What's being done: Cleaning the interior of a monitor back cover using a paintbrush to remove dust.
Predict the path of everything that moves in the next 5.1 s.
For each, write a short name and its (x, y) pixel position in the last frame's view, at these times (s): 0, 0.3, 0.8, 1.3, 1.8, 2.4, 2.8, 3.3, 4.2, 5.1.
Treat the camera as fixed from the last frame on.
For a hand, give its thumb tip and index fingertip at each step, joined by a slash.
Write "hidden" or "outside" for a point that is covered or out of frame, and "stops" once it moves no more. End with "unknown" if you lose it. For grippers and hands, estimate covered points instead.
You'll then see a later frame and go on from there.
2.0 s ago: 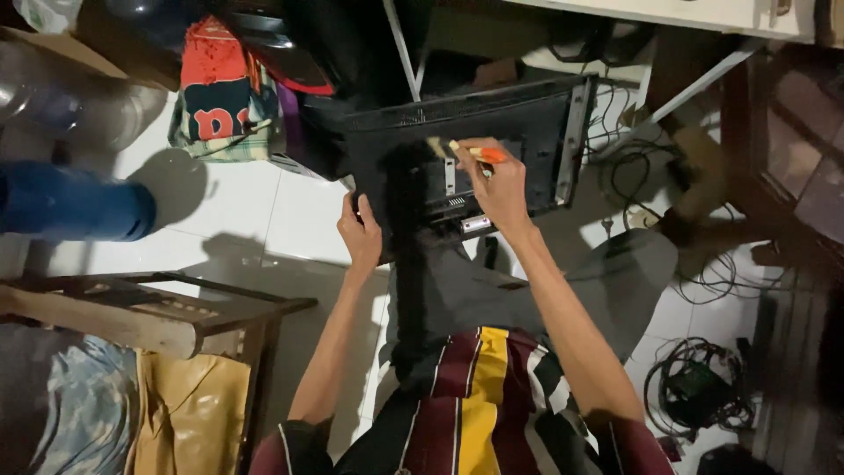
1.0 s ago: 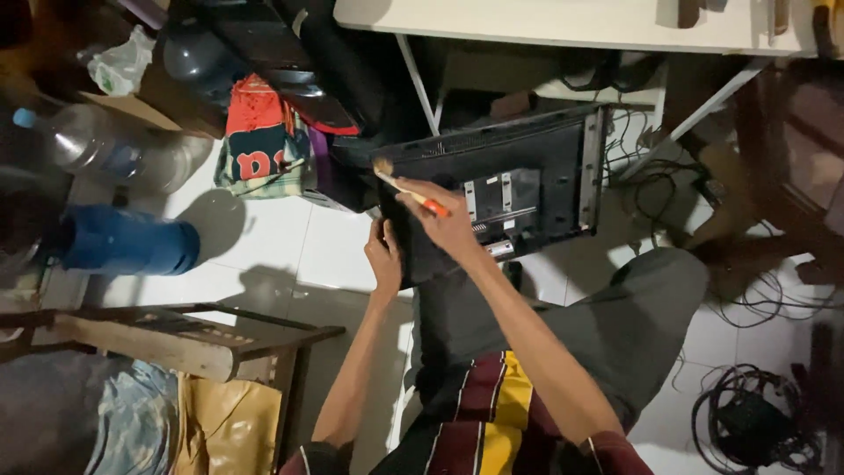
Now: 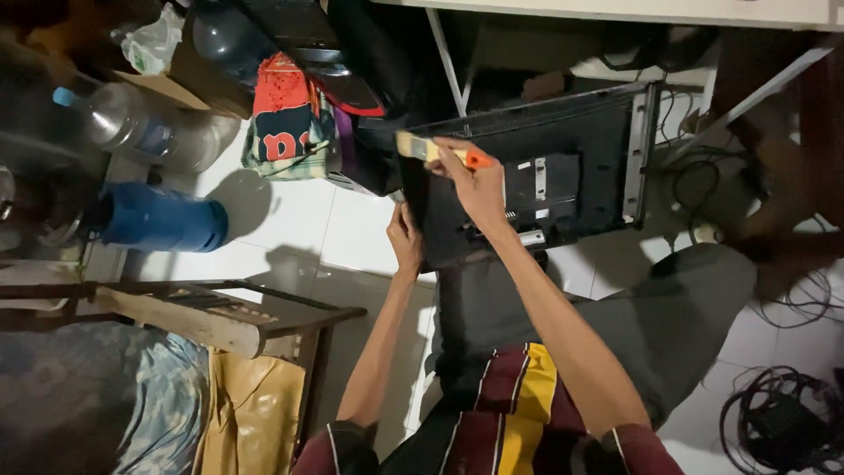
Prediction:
black monitor back cover: (520, 177) (514, 170) (519, 176) (519, 176) (528, 188) (530, 181) (526, 172) (531, 160) (517, 162) (516, 164)
paintbrush with orange-tipped handle: (446, 153) (453, 218) (450, 207) (452, 220) (449, 230) (471, 224) (481, 219) (459, 220) (487, 230) (483, 242)
left hand: (410, 200)/(417, 203) (408, 202)/(418, 205) (405, 199)/(417, 205) (402, 201)/(417, 200) (416, 192)/(419, 187) (420, 189)/(422, 182) (419, 182)/(420, 175) (431, 176)/(428, 169) (436, 175)/(432, 169) (441, 175)/(433, 165)
right hand: (431, 160)/(426, 152) (446, 195)/(441, 191) (436, 196)/(444, 213) (442, 223)/(436, 222) (441, 235)/(441, 239) (467, 229)/(473, 237) (474, 226)/(473, 228) (449, 226)/(461, 235) (486, 232)/(484, 225) (481, 252)/(477, 240)

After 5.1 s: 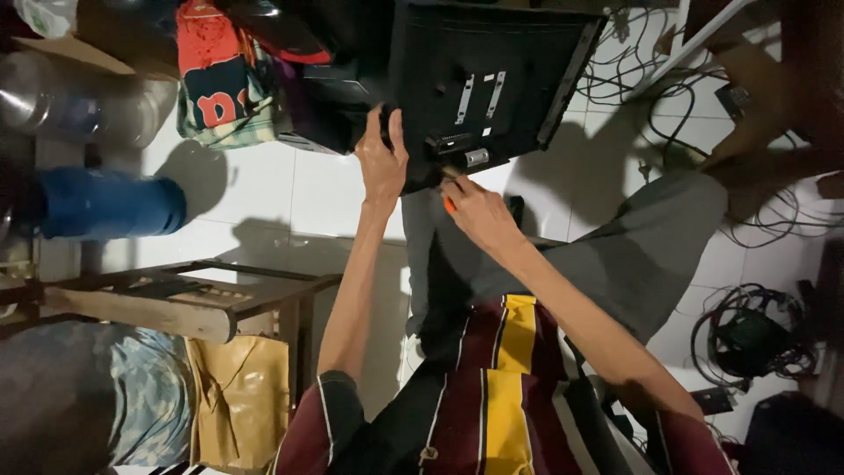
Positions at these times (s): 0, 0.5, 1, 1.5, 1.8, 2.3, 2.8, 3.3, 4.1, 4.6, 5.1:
black monitor back cover: (477, 98) (466, 91) (461, 86) (463, 89) (455, 81) (456, 81) (451, 78) (451, 79) (455, 82) (455, 87) (468, 94)
paintbrush with orange-tipped handle: (450, 189) (462, 182) (455, 181) (428, 179) (445, 173) (447, 165) (450, 167) (484, 141) (471, 145) (473, 146) (476, 156)
left hand: (396, 116)/(387, 105) (377, 111)/(373, 101) (381, 109)/(373, 99) (390, 107)/(377, 98) (374, 106)/(368, 99) (367, 103)/(365, 101) (361, 99)/(363, 106) (357, 106)/(361, 108) (369, 113)/(364, 107) (376, 113)/(367, 103) (393, 116)/(380, 106)
right hand: (448, 199)/(443, 187) (456, 185)/(453, 175) (450, 189)/(449, 180) (433, 191)/(430, 179) (443, 182)/(442, 175) (446, 171)/(447, 167) (450, 172)/(448, 163) (480, 152)/(489, 153) (469, 149)/(465, 145) (454, 152)/(471, 157) (458, 161)/(477, 171)

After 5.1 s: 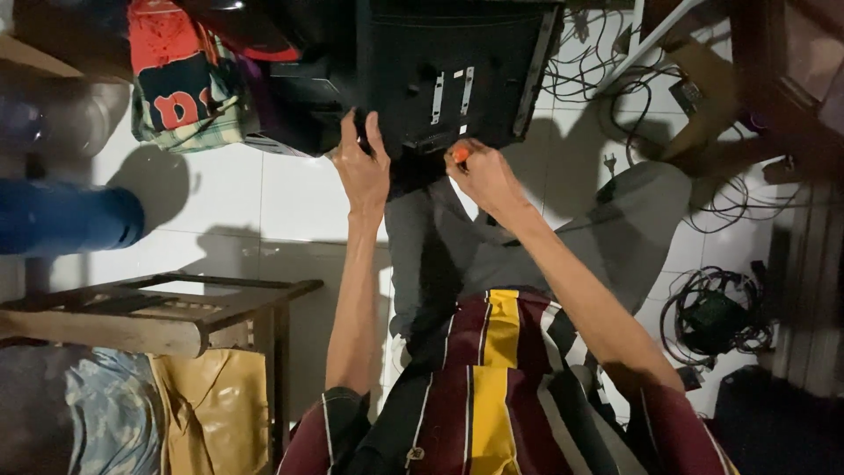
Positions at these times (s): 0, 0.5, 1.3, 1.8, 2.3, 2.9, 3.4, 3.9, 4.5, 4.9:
black monitor back cover: (448, 95) (443, 76) (440, 74) (445, 77) (444, 77) (448, 84) (451, 89) (450, 82) (437, 80) (442, 79)
paintbrush with orange-tipped handle: (456, 156) (499, 158) (468, 162) (478, 152) (461, 154) (427, 168) (429, 167) (463, 162) (446, 174) (458, 168)
left hand: (372, 118)/(357, 108) (355, 131)/(345, 118) (347, 129)/(338, 118) (351, 127)/(343, 115) (356, 124)/(344, 112) (369, 118)/(354, 106) (372, 122)/(357, 114) (360, 128)/(349, 116) (340, 127)/(331, 117) (344, 126)/(336, 115)
right hand: (438, 162)/(458, 171) (484, 165)/(501, 165) (467, 167)/(462, 154) (482, 160)/(476, 149) (445, 157)/(445, 150) (432, 174)/(435, 179) (432, 175)/(432, 171) (459, 170)/(453, 163) (449, 177)/(440, 169) (448, 173)/(439, 162)

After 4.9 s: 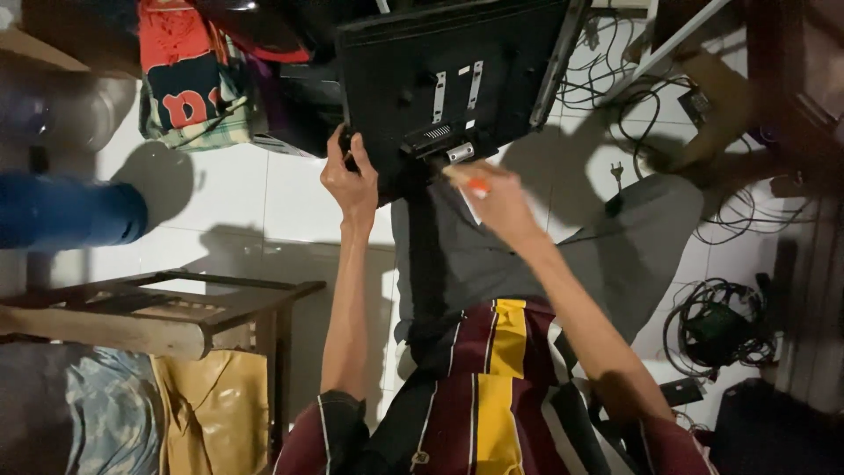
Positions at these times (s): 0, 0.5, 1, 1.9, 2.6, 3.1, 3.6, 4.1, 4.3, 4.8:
paintbrush with orange-tipped handle: (466, 181) (487, 176) (496, 179) (424, 193) (421, 191) (447, 172) (441, 150) (435, 145) (445, 138) (445, 143)
left hand: (354, 137)/(346, 125) (344, 134)/(340, 124) (345, 136)/(343, 123) (343, 127)/(339, 117) (343, 123)/(340, 116) (338, 118)/(338, 112) (347, 117)/(343, 110) (342, 125)/(338, 116) (346, 127)/(341, 116) (353, 130)/(346, 119)
right hand: (456, 185)/(447, 174) (479, 189)/(473, 176) (488, 189)/(480, 178) (422, 191)/(414, 182) (414, 190)/(407, 179) (441, 179)/(433, 168) (440, 159)/(433, 154) (431, 153)/(433, 152) (434, 141)/(438, 139) (439, 154)/(442, 154)

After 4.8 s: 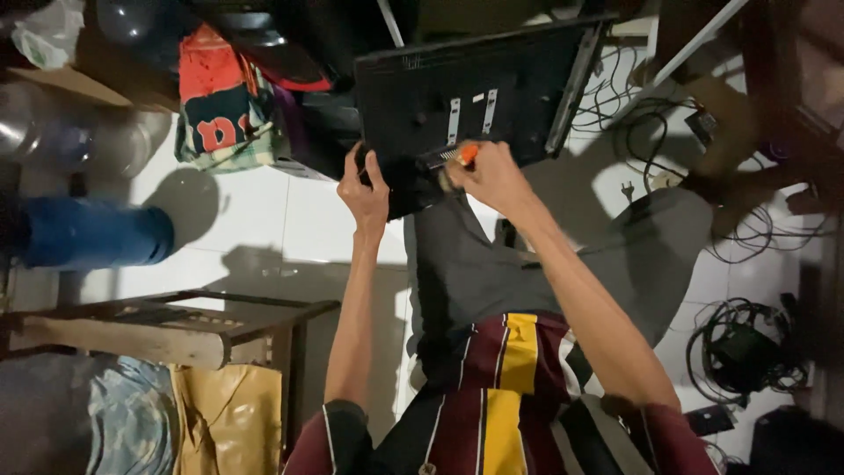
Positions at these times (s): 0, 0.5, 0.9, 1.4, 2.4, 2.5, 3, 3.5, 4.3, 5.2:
black monitor back cover: (468, 116) (468, 115) (474, 119) (470, 116) (480, 132) (480, 135) (473, 125) (478, 139) (484, 145) (482, 145)
paintbrush with orange-tipped handle: (458, 162) (478, 117) (468, 119) (487, 118) (500, 101) (495, 111) (484, 114) (487, 114) (475, 89) (509, 103)
left hand: (371, 152)/(365, 142) (370, 159)/(363, 149) (372, 160)/(366, 150) (370, 159)/(365, 150) (375, 165)/(371, 152) (375, 165)/(370, 152) (359, 167)/(354, 154) (378, 156)/(372, 153) (373, 169)/(373, 167) (369, 171)/(366, 169)
right hand: (452, 172)/(455, 173) (469, 128)/(464, 129) (462, 128)/(459, 118) (478, 123)/(476, 119) (489, 104)/(490, 110) (485, 108)/(488, 120) (481, 117)/(478, 121) (483, 118)/(476, 117) (485, 85)/(473, 79) (504, 102)/(503, 98)

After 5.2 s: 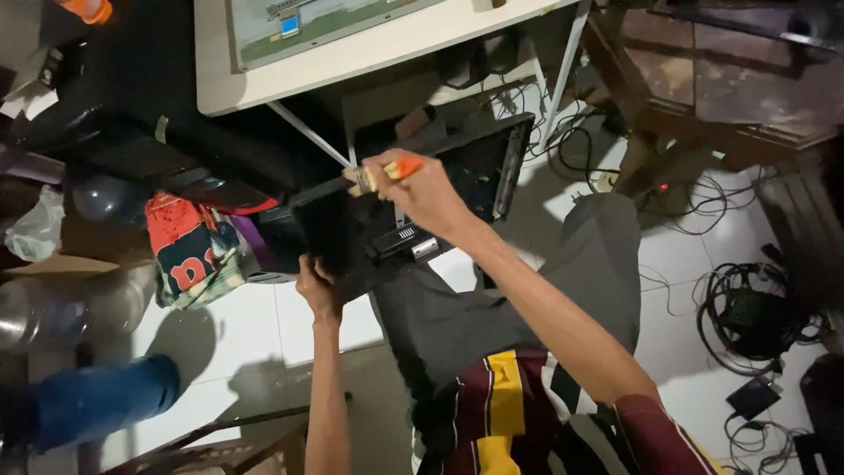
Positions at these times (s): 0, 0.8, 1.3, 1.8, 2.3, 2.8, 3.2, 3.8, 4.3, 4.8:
black monitor back cover: (409, 205) (359, 223) (357, 231) (354, 227) (362, 227) (359, 228) (356, 227) (355, 219) stops
paintbrush with orange-tipped handle: (382, 174) (525, 151) (467, 176) (459, 144) (461, 159) (472, 181) (466, 165) (476, 214) (487, 215) (483, 211)
left hand: (317, 257)/(317, 255) (250, 265)/(257, 274) (247, 268)/(259, 286) (246, 269)/(260, 286) (257, 259)/(266, 280) (251, 263)/(265, 275) (250, 263)/(266, 278) (254, 263)/(268, 279) (257, 275)/(273, 285) (259, 279)/(277, 289)
right hand: (377, 175)/(377, 172) (523, 146)/(518, 146) (463, 182)/(464, 179) (455, 155)/(454, 142) (457, 165)/(460, 165) (467, 188)/(475, 192) (460, 171)/(475, 181) (472, 214)/(482, 224) (474, 214)/(480, 217) (475, 211)/(477, 212)

